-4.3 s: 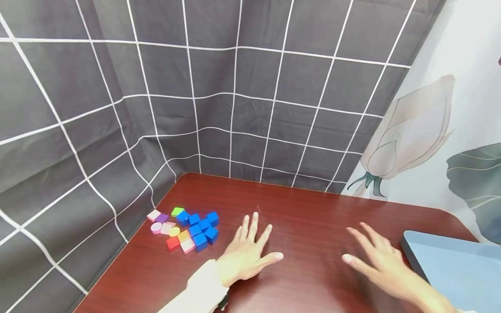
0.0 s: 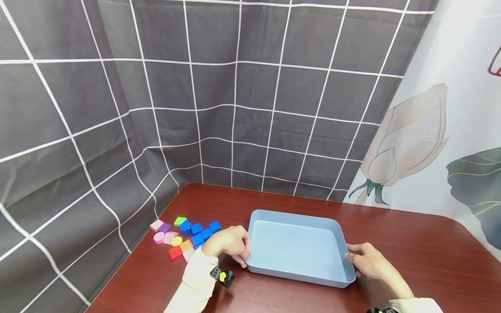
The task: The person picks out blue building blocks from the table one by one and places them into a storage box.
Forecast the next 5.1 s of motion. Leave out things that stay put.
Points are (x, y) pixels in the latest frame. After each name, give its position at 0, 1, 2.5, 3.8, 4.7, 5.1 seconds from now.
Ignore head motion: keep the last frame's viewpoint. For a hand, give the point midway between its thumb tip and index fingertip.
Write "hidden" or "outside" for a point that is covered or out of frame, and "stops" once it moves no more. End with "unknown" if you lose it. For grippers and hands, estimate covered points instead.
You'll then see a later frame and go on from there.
blue cube block: (215, 227) (215, 227) (219, 226) (238, 223) (253, 224) (260, 226)
left hand: (251, 260) (248, 240) (221, 229) (243, 225) (258, 225) (266, 229)

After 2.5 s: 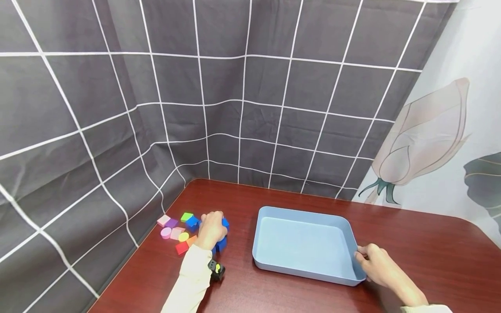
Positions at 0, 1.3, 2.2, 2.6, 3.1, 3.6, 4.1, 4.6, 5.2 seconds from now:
blue cube block: (225, 223) (245, 221) (260, 222) (267, 225) (274, 232) (282, 240) (288, 247) (287, 249) (285, 252)
left hand: (228, 227) (250, 223) (266, 223) (273, 227) (281, 235) (289, 244) (295, 251) (294, 253) (289, 258)

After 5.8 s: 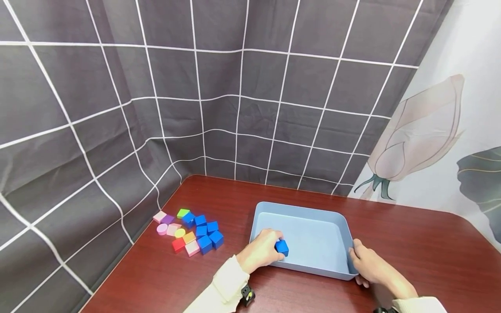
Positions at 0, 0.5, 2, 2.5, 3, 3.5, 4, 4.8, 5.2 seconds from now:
blue cube block: (213, 227) (213, 227) hidden hidden (225, 224) (228, 222) (237, 220) (251, 216) (257, 221)
left hand: (285, 254) (288, 247) (225, 226) (228, 228) (230, 228) (232, 227) (242, 224) (257, 217) (263, 221)

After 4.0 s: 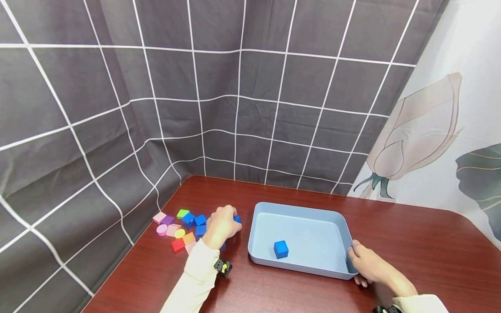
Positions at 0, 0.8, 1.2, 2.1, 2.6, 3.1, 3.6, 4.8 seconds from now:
blue cube block: (236, 220) (250, 216) (256, 220) (267, 232) (269, 236) stops
left hand: (241, 224) (256, 217) (262, 221) (273, 234) (275, 238) (274, 241) (273, 243) (261, 221)

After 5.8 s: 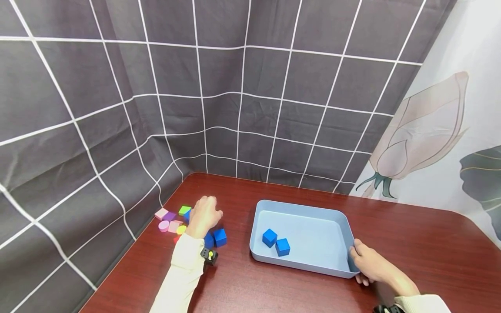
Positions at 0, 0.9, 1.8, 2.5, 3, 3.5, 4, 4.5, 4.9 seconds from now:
blue cube block: hidden hidden (210, 213) (220, 210) (229, 207) (234, 206) (236, 205) (242, 208) (248, 209)
left hand: (222, 211) (211, 220) (215, 216) (226, 211) (233, 207) (237, 205) (239, 204) (247, 208) (251, 207)

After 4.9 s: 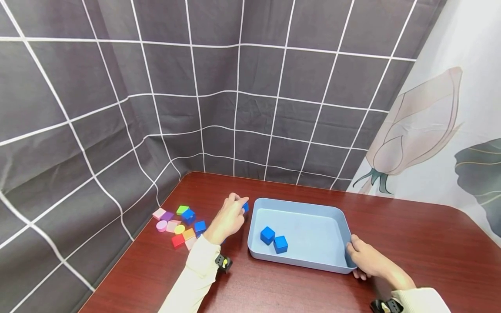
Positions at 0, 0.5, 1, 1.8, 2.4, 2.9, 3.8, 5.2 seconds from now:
blue cube block: (245, 208) (250, 210) (255, 212) (270, 222) (278, 227) (287, 232) (298, 244) (292, 248)
left hand: (249, 206) (254, 210) (260, 212) (275, 221) (282, 227) (290, 232) (304, 248) (296, 247)

